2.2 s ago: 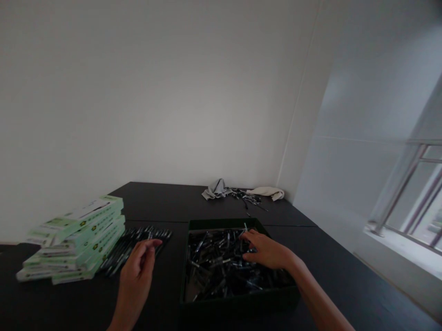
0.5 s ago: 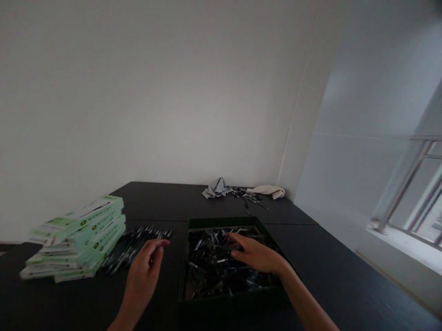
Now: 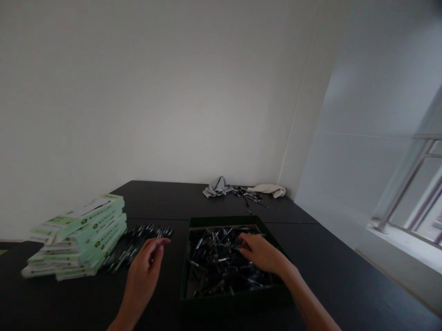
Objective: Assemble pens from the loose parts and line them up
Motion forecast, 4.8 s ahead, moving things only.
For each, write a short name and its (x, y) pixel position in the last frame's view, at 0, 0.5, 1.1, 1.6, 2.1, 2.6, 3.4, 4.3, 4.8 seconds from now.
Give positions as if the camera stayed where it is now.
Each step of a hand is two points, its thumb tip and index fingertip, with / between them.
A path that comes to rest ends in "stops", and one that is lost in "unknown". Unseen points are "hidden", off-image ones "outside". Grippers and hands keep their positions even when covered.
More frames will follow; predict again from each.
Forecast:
small clear pen part: (158, 238) (160, 240) (162, 244) (165, 248) (167, 250) (167, 250) hidden hidden hidden
left hand: (165, 245)/(166, 242) (168, 246)/(173, 238) (168, 247)/(164, 238) (170, 250)/(164, 244) (173, 251)/(166, 246) (169, 252)/(167, 246) (171, 254)/(168, 252) (173, 253)/(171, 250) (170, 254)/(174, 255)
right hand: (242, 250)/(236, 244) (250, 235)/(250, 238) (243, 225)/(245, 232) (203, 284)/(192, 254) (232, 246)/(229, 247) (234, 245)/(229, 238) (207, 241)/(204, 232) (231, 242)/(224, 240) (230, 254)/(227, 250)

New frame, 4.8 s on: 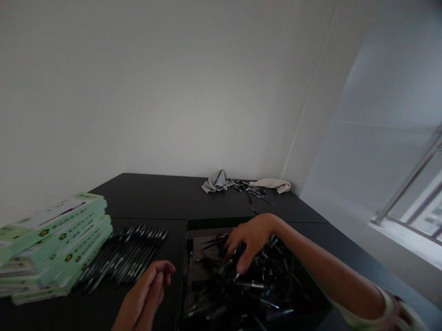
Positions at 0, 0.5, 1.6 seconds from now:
right hand: (238, 274)/(232, 264) (202, 264)/(202, 254) (199, 275)/(200, 270)

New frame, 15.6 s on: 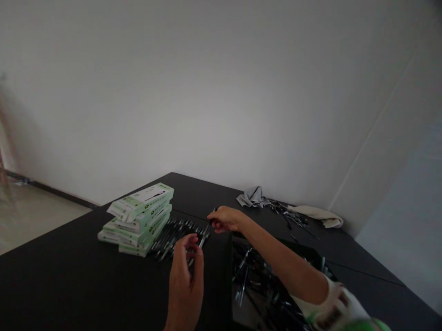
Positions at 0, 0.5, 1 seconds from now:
black pen: (208, 227) (197, 234) hidden
left hand: (198, 249)/(195, 238) (190, 247)/(189, 236) (224, 266)/(227, 259)
right hand: (203, 212)/(202, 215) (193, 226)/(196, 227) (272, 266)/(265, 253)

